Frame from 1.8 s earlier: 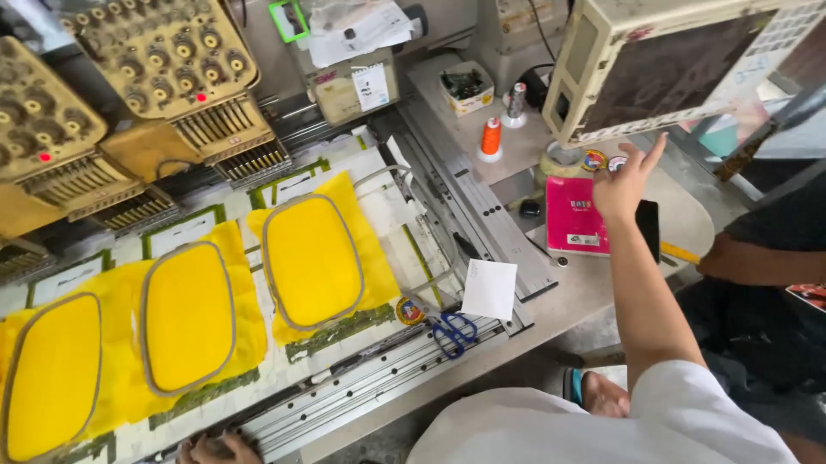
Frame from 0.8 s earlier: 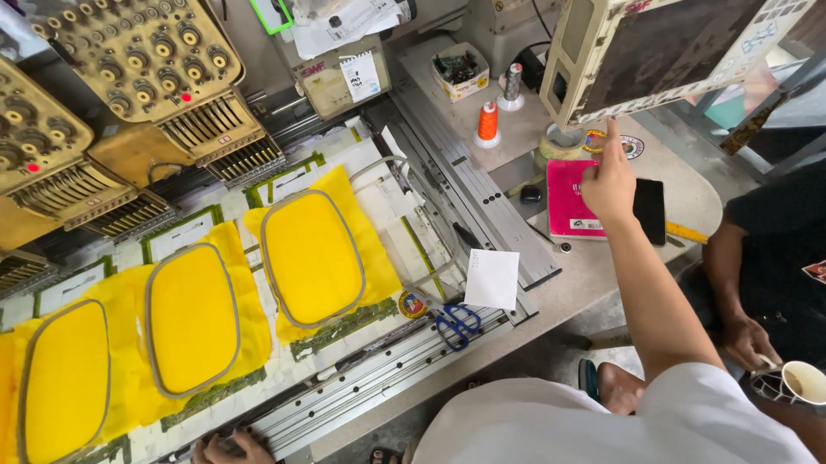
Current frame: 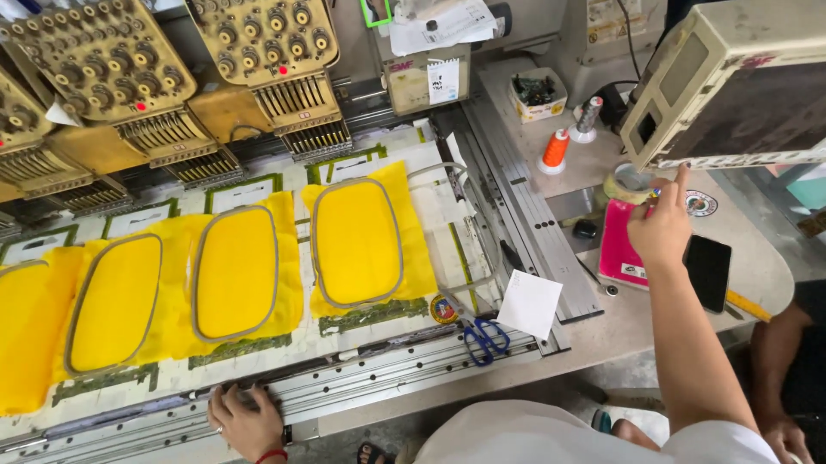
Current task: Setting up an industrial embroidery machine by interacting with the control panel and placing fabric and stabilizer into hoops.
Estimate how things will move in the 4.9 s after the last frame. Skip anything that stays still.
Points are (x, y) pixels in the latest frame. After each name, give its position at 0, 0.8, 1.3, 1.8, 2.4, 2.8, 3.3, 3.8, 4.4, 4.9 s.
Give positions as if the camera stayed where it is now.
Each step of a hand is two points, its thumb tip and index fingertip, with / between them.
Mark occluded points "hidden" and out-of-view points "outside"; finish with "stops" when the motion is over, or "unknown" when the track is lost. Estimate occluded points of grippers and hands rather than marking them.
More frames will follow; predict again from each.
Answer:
left hand: (250, 385)/(235, 386) (249, 386)/(227, 386) (236, 394)/(182, 410) (235, 393)/(193, 398) (237, 392)/(195, 396) stops
right hand: (647, 209)/(649, 191) (619, 230)/(624, 200) (623, 229)/(622, 203) (620, 224)/(622, 201) (620, 224)/(624, 201) (620, 220)/(625, 198) (650, 213)/(663, 181) (649, 208)/(656, 183) (646, 209)/(654, 188) (644, 210)/(650, 191)

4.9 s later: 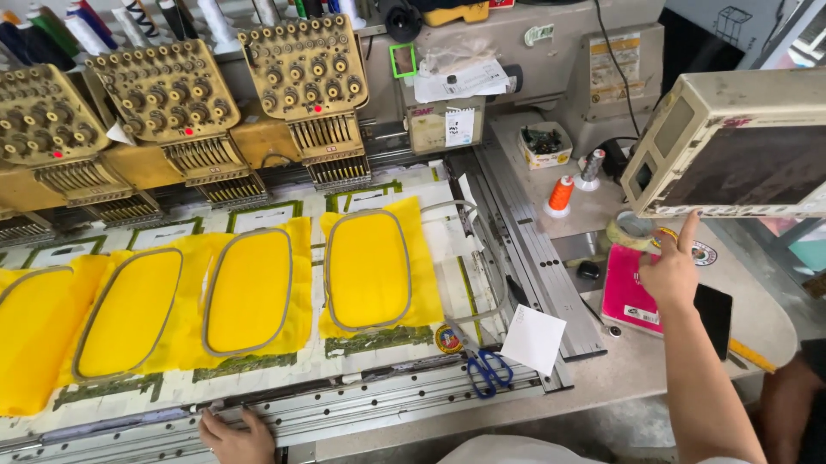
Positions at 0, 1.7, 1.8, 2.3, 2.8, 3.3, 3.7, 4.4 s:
right hand: (645, 254)/(651, 237) (657, 257)/(672, 228) (660, 259)/(673, 228) (653, 256)/(665, 227) (651, 246)/(656, 227) (652, 253)/(654, 234) (654, 250)/(659, 227) (647, 244)/(656, 224)

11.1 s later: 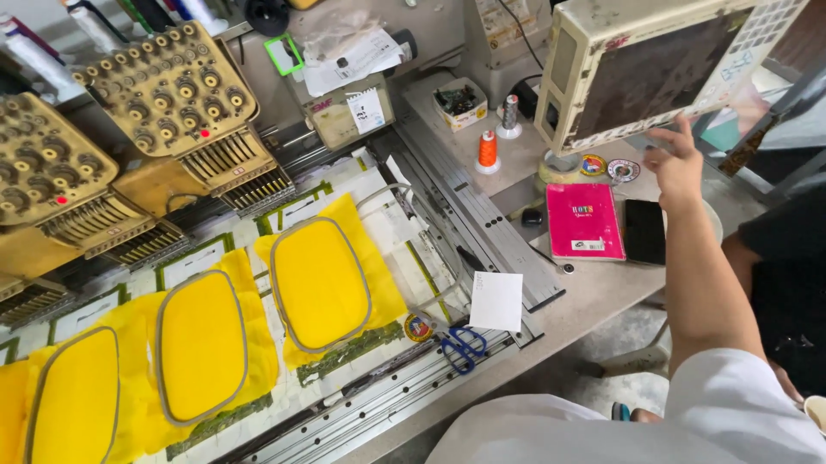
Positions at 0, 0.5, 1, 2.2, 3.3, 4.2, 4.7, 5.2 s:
right hand: (653, 153)/(647, 134) (583, 194)/(588, 161) (555, 195)/(573, 153) (558, 184)/(584, 139) (550, 195)/(581, 144) (550, 199)/(579, 148) (552, 202)/(578, 152) (565, 194)/(586, 145)

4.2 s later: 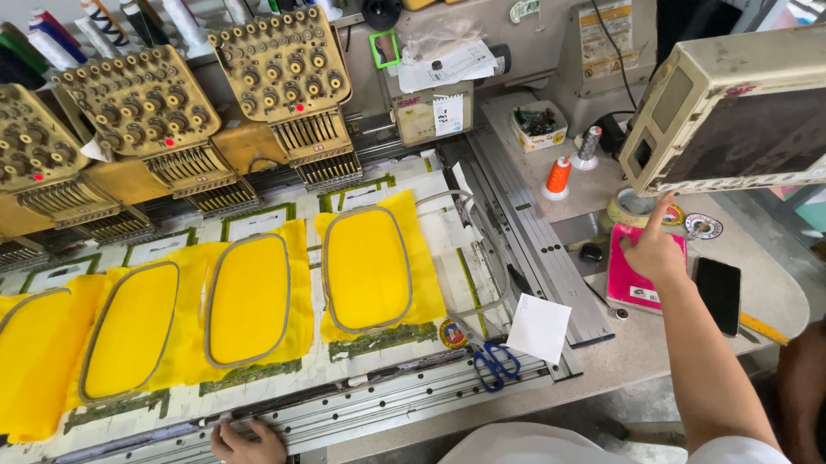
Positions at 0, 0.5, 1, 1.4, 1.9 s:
right hand: (624, 240)/(670, 194) (626, 244)/(668, 197) (643, 238)/(679, 192) (635, 237)/(677, 189) (629, 237)/(675, 194)

